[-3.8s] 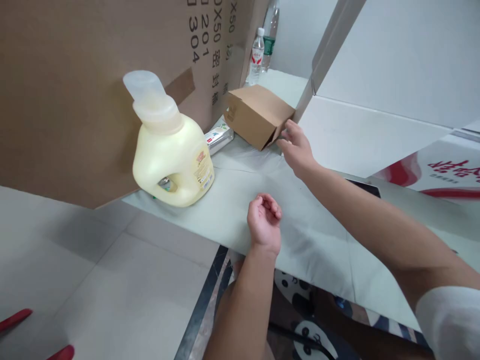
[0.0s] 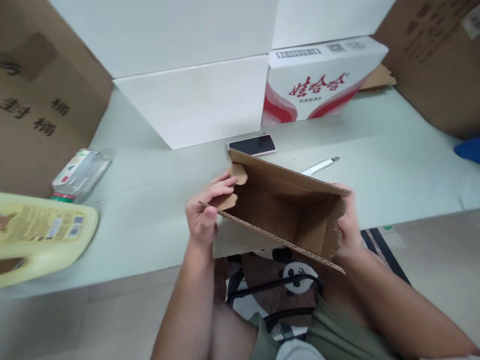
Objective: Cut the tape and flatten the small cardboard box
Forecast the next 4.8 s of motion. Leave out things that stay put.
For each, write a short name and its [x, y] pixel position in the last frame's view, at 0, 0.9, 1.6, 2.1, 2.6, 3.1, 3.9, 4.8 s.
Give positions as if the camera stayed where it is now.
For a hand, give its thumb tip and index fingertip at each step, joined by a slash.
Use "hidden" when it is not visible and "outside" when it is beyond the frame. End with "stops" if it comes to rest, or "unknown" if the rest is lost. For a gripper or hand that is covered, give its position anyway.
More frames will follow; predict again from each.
small brown cardboard box: [281, 210] [285, 206] [282, 204] [277, 208] [260, 168] [265, 179] [262, 208] [276, 194]
white utility knife: [321, 166] [321, 166] [321, 166] [321, 166] [321, 166] [321, 166] [321, 166] [408, 238]
left hand: [210, 208]/[235, 194] [206, 203]/[237, 198] [230, 201]/[242, 201] [231, 188]/[239, 183] [209, 193]/[228, 186] [229, 186]/[245, 185] [237, 204]/[245, 184] [254, 196]/[257, 177]
right hand: [332, 212]/[324, 189] [350, 217]/[341, 194] [338, 198]/[322, 184] [342, 200]/[320, 199] [286, 229]/[289, 186] [298, 246]/[296, 212] [311, 230]/[285, 208] [460, 263]/[428, 259]

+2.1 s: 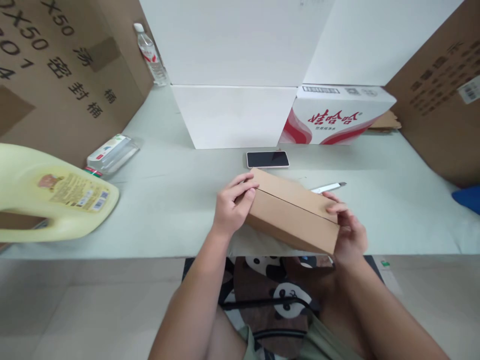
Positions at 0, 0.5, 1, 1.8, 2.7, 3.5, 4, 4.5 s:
small brown cardboard box: [291, 213] [280, 176] [283, 186] [280, 209] [291, 201] [289, 198] [287, 199] [261, 191]
white utility knife: [328, 187] [328, 187] [328, 187] [328, 187] [417, 252] [362, 233] [418, 217] [320, 187]
left hand: [254, 188]/[260, 185] [231, 189]/[245, 188] [249, 187]/[259, 190] [257, 202]/[266, 187] [271, 199]/[275, 183] [272, 198]/[271, 178] [265, 199]/[262, 184] [219, 187]/[226, 180]
right hand: [350, 215]/[329, 213] [296, 233]/[304, 195] [307, 249]/[312, 216] [322, 234]/[300, 212] [447, 266]/[423, 266] [360, 239]/[351, 244] [390, 228]/[388, 222] [300, 219]/[295, 200]

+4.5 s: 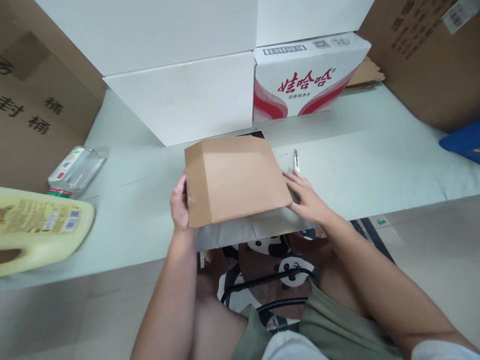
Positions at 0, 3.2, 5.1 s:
small brown cardboard box: [234, 180] [255, 179] [252, 199]
left hand: [182, 185]/[195, 176] [174, 182]/[188, 184] unknown
right hand: [280, 200]/[275, 182] [313, 188]/[308, 180] [317, 181]/[313, 188]

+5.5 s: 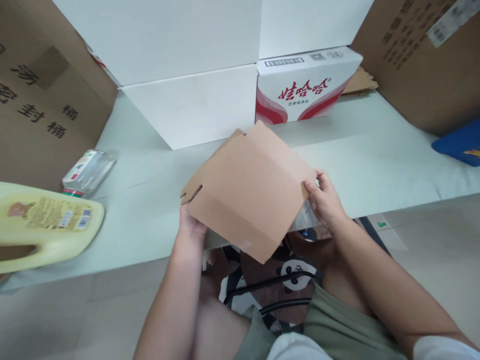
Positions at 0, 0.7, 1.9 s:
small brown cardboard box: [251, 190] [249, 190] outside
left hand: [200, 185]/[204, 187] [188, 215]/[192, 201] [219, 180]/[224, 181]
right hand: [303, 180]/[308, 173] [313, 182]/[310, 167] [417, 125]/[426, 128]

